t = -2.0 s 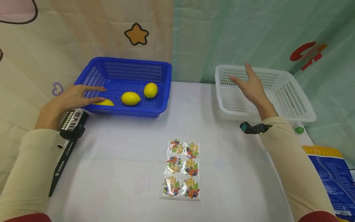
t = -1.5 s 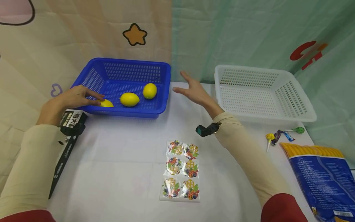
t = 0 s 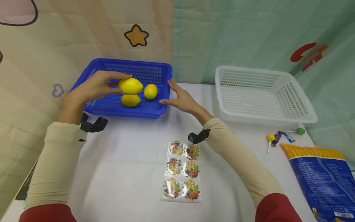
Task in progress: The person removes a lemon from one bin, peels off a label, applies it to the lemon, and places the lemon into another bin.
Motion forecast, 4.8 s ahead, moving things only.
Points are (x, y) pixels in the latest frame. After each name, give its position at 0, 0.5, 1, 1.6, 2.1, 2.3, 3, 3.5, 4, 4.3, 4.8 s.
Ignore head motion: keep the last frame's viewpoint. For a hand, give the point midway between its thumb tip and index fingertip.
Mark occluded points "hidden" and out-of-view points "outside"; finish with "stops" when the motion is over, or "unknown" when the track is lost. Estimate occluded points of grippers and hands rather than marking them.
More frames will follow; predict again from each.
yellow lemon: (131, 86) (171, 93) (192, 106) (192, 117) (193, 118) (192, 118) (191, 124) stops
sheet of fruit labels: (181, 171) (181, 171) (181, 171) (181, 171) (181, 171) (181, 171) (192, 152) (196, 140) (196, 141) (197, 150) (185, 178)
colorful fruit label: (176, 149) (176, 149) (176, 149) (176, 149) (176, 149) (176, 149) (185, 131) (190, 122) (190, 122) (192, 119) (191, 117)
colorful fruit label: (192, 152) (192, 152) (192, 152) (192, 152) (192, 152) (192, 152) (202, 134) (207, 125) (207, 126) (209, 131) (193, 156)
left hand: (125, 85) (167, 92) (189, 104) (188, 116) (188, 116) (189, 117) (191, 115) (193, 116) (190, 117) (189, 115) (188, 114)
right hand: (163, 89) (172, 91) (191, 104) (191, 117) (200, 129) (192, 145) (198, 134) (204, 123) (204, 123) (204, 131) (197, 145)

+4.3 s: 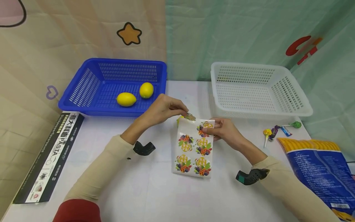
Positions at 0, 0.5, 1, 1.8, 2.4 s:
yellow lemon: (182, 121) (182, 121) (182, 121) (189, 118) (187, 123)
sheet of fruit labels: (194, 147) (183, 176) stops
colorful fruit label: (189, 117) (187, 115) (187, 115) (190, 118) (187, 124)
colorful fruit label: (205, 128) (191, 154) stops
right hand: (200, 129) (194, 143) (192, 122) (183, 117) (182, 122)

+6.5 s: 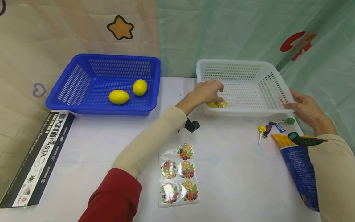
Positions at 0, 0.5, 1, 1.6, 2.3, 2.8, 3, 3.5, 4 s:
yellow lemon: (119, 97) (119, 97) (119, 97) (119, 97) (119, 97) (120, 92) (119, 91) (118, 84) (139, 93)
left hand: (222, 97) (193, 89) (135, 90) (114, 91) (116, 97) (119, 91) (118, 90) (115, 85) (135, 92)

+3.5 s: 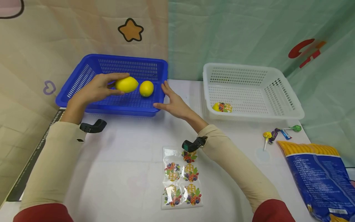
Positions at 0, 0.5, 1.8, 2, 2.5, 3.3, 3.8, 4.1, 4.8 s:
yellow lemon: (127, 84) (147, 93) (184, 120) (184, 123) (183, 126) (183, 129) stops
sheet of fruit labels: (181, 177) (181, 177) (181, 177) (181, 177) (181, 177) (182, 174) (181, 158) (179, 157) (176, 173)
colorful fruit label: (190, 155) (190, 155) (190, 155) (190, 155) (190, 155) (190, 151) (187, 138) (187, 136) (187, 129)
left hand: (124, 85) (143, 93) (181, 120) (182, 122) (180, 126) (182, 128) (185, 126) (186, 132) (182, 125)
right hand: (156, 94) (157, 93) (184, 119) (183, 122) (184, 125) (191, 155) (192, 147) (191, 144) (193, 162)

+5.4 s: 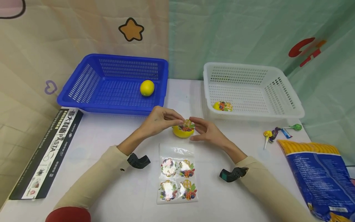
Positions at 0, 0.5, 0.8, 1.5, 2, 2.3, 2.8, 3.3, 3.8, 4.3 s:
yellow lemon: (183, 131) (185, 125) (185, 125) (183, 129) (185, 129) (188, 128) (190, 128) (191, 126) (192, 125) (190, 121)
colorful fruit label: (187, 125) (187, 126) (187, 124) (184, 130) (184, 130) (188, 129) (191, 129) (193, 126) (194, 125) (193, 121)
left hand: (182, 123) (182, 123) (182, 121) (184, 120) (185, 121) (188, 121) (190, 126) (191, 128) (192, 126) (191, 123)
right hand: (189, 129) (180, 126) (180, 125) (179, 128) (180, 129) (183, 129) (186, 127) (188, 126) (189, 125) (208, 114)

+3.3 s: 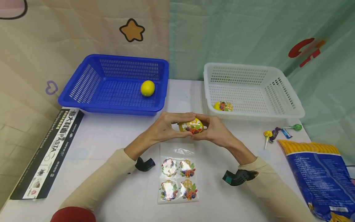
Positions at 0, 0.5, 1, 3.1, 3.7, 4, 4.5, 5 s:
yellow lemon: (192, 126) (192, 125) (191, 121) (222, 95) stops
colorful fruit label: (194, 126) (195, 125) (193, 121) (227, 95) stops
left hand: (191, 128) (192, 126) (191, 123) (225, 96) (226, 93) (224, 89) (192, 81) (152, 81)
right hand: (189, 126) (189, 125) (209, 114) unknown

